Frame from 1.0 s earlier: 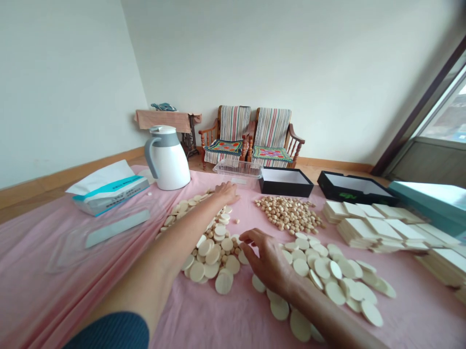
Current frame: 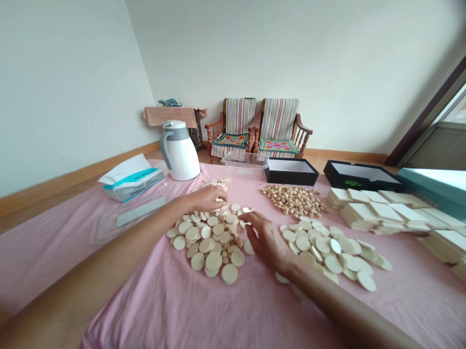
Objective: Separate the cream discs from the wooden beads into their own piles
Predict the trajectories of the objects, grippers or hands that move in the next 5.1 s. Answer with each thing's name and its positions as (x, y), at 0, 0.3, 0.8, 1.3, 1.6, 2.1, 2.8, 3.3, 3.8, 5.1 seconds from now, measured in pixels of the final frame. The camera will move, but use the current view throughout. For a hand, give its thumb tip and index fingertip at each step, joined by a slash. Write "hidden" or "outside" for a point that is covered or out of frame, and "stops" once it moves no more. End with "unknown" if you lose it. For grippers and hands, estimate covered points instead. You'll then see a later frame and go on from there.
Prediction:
left hand: (226, 205)/(227, 209) (250, 216)/(255, 217) (228, 218)/(223, 222) unknown
right hand: (251, 227)/(237, 221) (267, 214)/(260, 211) (264, 216)/(257, 216) (262, 219)/(254, 220) (261, 221)/(253, 223) (253, 229)/(246, 224) (270, 213)/(264, 211) (248, 224)/(242, 225) (245, 235)/(239, 236) (280, 229)/(272, 225)

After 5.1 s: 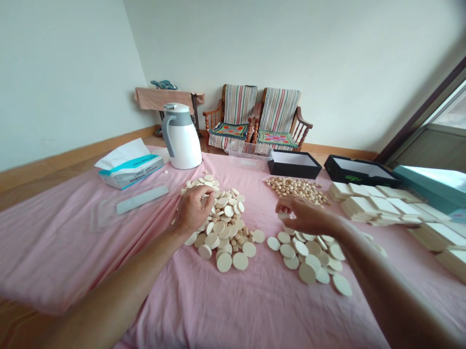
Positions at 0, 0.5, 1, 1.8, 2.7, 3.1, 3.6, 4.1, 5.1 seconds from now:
cream wooden disc: (258, 236) (259, 235) (308, 227) hidden hidden hidden hidden hidden hidden
right hand: (287, 219)/(279, 215) (260, 242)/(254, 235) (305, 232)/(295, 225) (256, 227)/(251, 226) (259, 220)/(251, 221) (258, 218)/(253, 217) (268, 209)/(260, 207) (256, 237)/(251, 236) (249, 234)/(243, 236)

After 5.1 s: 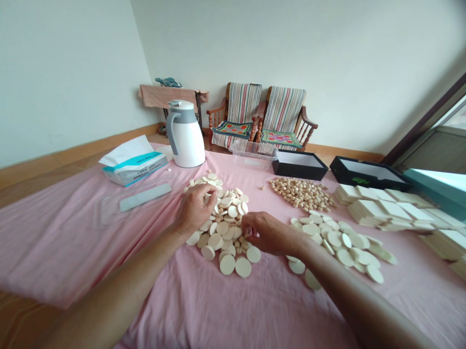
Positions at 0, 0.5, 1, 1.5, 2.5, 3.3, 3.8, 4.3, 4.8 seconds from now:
right hand: (253, 236)/(247, 237) (262, 209)/(255, 201) (261, 212)/(252, 214) (258, 217)/(248, 214) (256, 219)/(245, 218) (256, 210)/(251, 209) (245, 215)/(244, 217) (266, 200)/(264, 200) (271, 216)/(265, 216)

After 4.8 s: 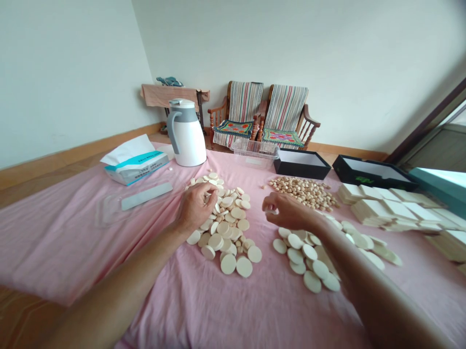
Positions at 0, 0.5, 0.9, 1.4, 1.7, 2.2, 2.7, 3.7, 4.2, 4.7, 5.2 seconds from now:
cream wooden disc: (255, 254) (255, 254) (255, 254) (255, 254) (258, 251) (297, 235) hidden hidden hidden hidden hidden
right hand: (272, 216)/(266, 216) (255, 210)/(247, 203) (258, 214)/(253, 211) (272, 250)/(261, 241) (267, 256)/(255, 245) (290, 237)/(279, 230) (257, 245)/(249, 242) (260, 257)/(250, 259) (292, 210)/(281, 205) (281, 229)/(270, 232) (285, 224)/(272, 224)

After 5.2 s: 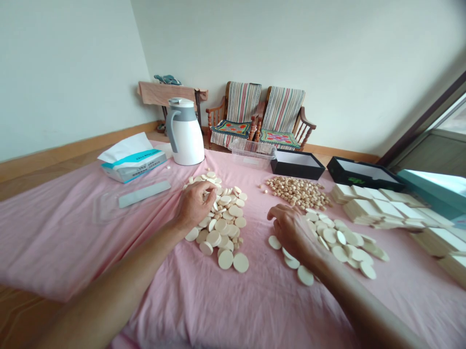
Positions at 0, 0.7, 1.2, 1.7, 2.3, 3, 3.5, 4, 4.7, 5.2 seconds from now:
cream wooden disc: (241, 263) (241, 263) (241, 263) (241, 263) (241, 263) (241, 263) (241, 263) (241, 263) (241, 263) (262, 238)
right hand: (280, 221)/(268, 221) (260, 229)/(254, 227) (267, 219)/(262, 219) (241, 247)/(237, 246) (255, 224)/(248, 217) (256, 219)/(249, 219) (343, 223)/(336, 221) (309, 212)/(308, 214) (257, 260)/(248, 249) (263, 245)/(258, 240)

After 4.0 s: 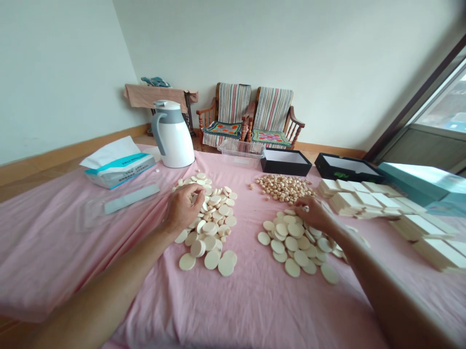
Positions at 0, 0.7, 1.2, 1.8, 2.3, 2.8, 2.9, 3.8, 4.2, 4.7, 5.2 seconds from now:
cream wooden disc: (226, 266) (226, 266) (248, 235) hidden hidden hidden hidden hidden hidden hidden hidden
cream wooden disc: (231, 257) (231, 257) (231, 257) (231, 257) (251, 234) hidden hidden hidden hidden hidden hidden
left hand: (202, 192)/(205, 193) (202, 192)/(204, 193) (202, 191)/(204, 192) (202, 191)/(204, 192) (202, 191)/(204, 192) (203, 192)/(205, 193) (203, 192)/(205, 192) (202, 191)/(205, 192) (203, 193)/(206, 194) (219, 251)/(228, 220) (222, 234)/(228, 226)
right hand: (296, 207)/(295, 209) (243, 256)/(234, 246) (250, 242)/(245, 237) (255, 239)/(247, 235) (254, 239)/(245, 234) (269, 219)/(259, 212) (251, 231)/(236, 222) (244, 240)/(239, 241) (280, 195)/(278, 195) (238, 254)/(234, 260) (242, 253)/(238, 260)

